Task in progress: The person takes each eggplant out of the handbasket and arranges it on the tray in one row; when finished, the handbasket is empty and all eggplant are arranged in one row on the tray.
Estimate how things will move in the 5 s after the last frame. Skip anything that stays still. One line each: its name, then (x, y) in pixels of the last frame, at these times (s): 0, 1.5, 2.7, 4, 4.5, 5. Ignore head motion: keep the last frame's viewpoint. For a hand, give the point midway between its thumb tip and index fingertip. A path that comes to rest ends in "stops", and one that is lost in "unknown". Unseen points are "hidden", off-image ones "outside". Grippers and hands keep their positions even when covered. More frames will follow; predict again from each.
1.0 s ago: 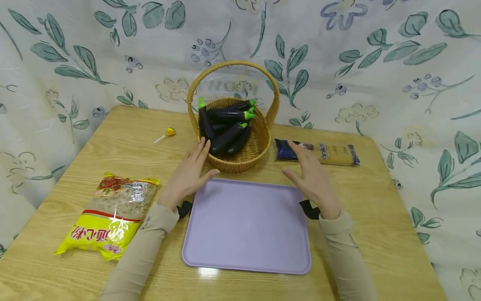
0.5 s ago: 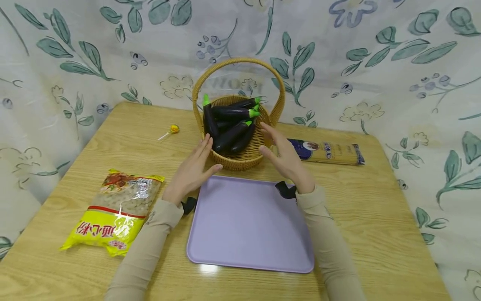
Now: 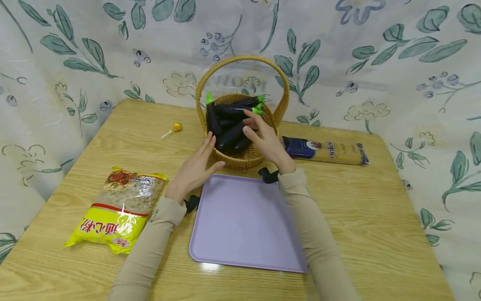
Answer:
dark purple eggplant: (213, 119) (213, 119) (212, 121) (237, 118) (244, 129) (242, 148)
right hand: (239, 118) (216, 104) (205, 110) (238, 102) (245, 112) (243, 130)

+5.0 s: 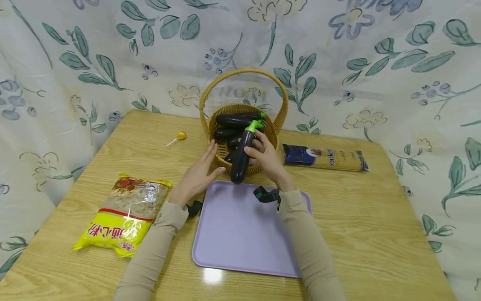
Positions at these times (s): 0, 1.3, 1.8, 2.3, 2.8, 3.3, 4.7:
dark purple eggplant: (243, 155) (217, 206) (212, 211) stops
right hand: (244, 138) (217, 190) (215, 189) (215, 188) (230, 164) (248, 128) unknown

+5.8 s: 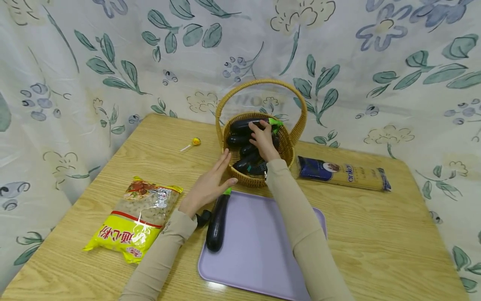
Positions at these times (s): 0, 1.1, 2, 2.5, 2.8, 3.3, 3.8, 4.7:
dark purple eggplant: (251, 125) (244, 120) (251, 122) (253, 127) (256, 131) (256, 141) (252, 159) (245, 189)
right hand: (251, 121) (244, 119) (250, 114) (256, 117) (256, 121) (255, 131) (250, 149) (242, 175)

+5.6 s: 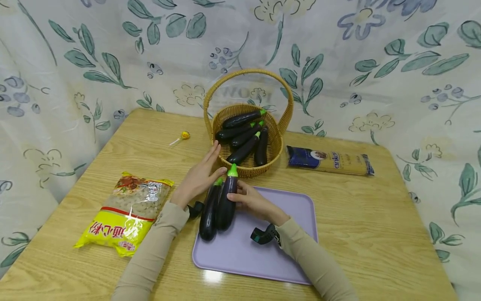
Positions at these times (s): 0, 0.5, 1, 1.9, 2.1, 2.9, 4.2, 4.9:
dark purple eggplant: (227, 201) (227, 209) (225, 218) stops
dark purple eggplant: (243, 150) (243, 150) (243, 150) (243, 150) (243, 150) (243, 150) (239, 145) (226, 147)
right hand: (222, 188) (223, 194) (223, 194) (236, 171) (245, 155) (251, 137) (241, 134) (223, 145)

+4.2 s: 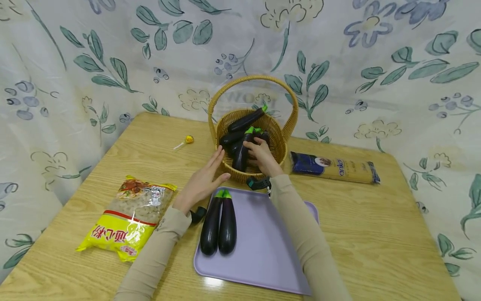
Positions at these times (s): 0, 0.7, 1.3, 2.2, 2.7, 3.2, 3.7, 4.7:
dark purple eggplant: (243, 151) (230, 153) (241, 141) (249, 162) (246, 190) (249, 209) (248, 220) (250, 221)
right hand: (244, 140) (226, 150) (236, 140) (240, 161) (238, 190) (240, 207) (243, 215) (250, 215)

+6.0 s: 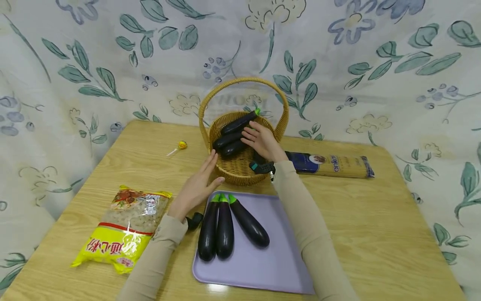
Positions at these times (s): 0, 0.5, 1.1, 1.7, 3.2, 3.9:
dark purple eggplant: (239, 123) (239, 123) (235, 122) (231, 119) (235, 135) (251, 155)
right hand: (247, 122) (245, 120) (237, 118) (232, 116) (228, 122) (242, 140)

